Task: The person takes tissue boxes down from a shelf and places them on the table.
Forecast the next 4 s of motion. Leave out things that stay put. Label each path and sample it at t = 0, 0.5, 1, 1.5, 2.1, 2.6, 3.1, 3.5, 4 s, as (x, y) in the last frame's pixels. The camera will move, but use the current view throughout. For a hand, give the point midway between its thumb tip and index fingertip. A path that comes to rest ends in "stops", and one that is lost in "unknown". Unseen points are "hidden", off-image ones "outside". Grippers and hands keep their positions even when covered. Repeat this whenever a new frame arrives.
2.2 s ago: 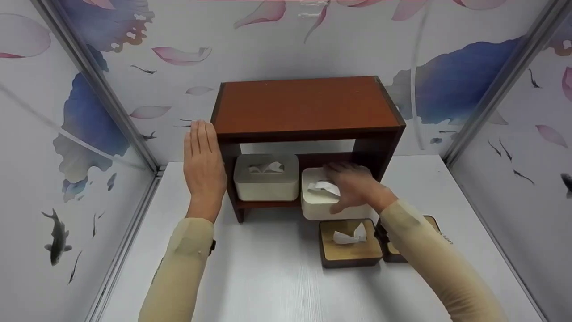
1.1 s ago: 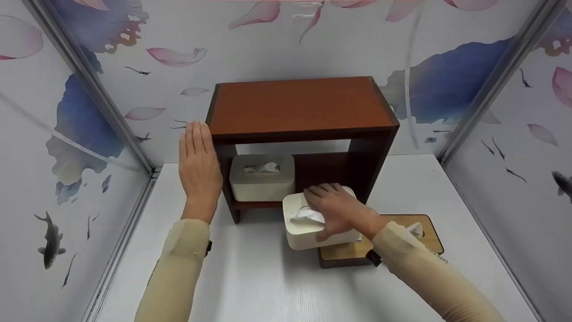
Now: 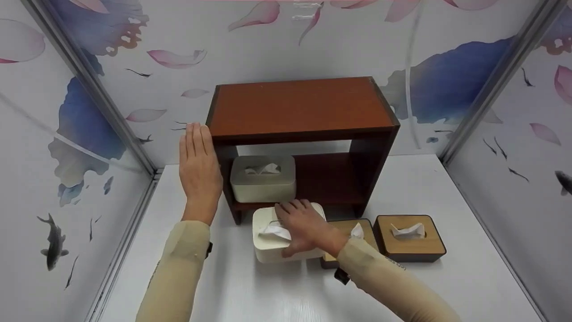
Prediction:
cream tissue box: (290, 232) (280, 239) (281, 243) stops
right hand: (283, 230) (274, 238) (276, 241) (278, 242) (279, 243) (274, 236) (281, 220) (287, 204) (288, 183)

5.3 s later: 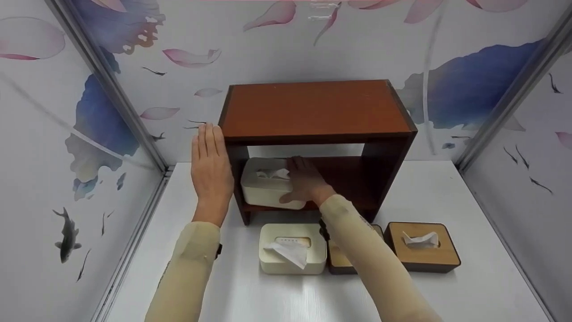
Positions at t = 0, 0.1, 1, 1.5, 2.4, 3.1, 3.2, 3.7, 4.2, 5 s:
cream tissue box: (273, 182) (273, 182) (278, 189) (283, 192) (285, 210) (272, 220) (268, 221) (245, 227) (223, 234) (220, 245)
left hand: (223, 142) (223, 142) (223, 142) (223, 142) (228, 147) (209, 162) (198, 173) (176, 234) (176, 265) (179, 274)
right hand: (287, 181) (287, 181) (291, 186) (296, 190) (298, 209) (286, 217) unknown

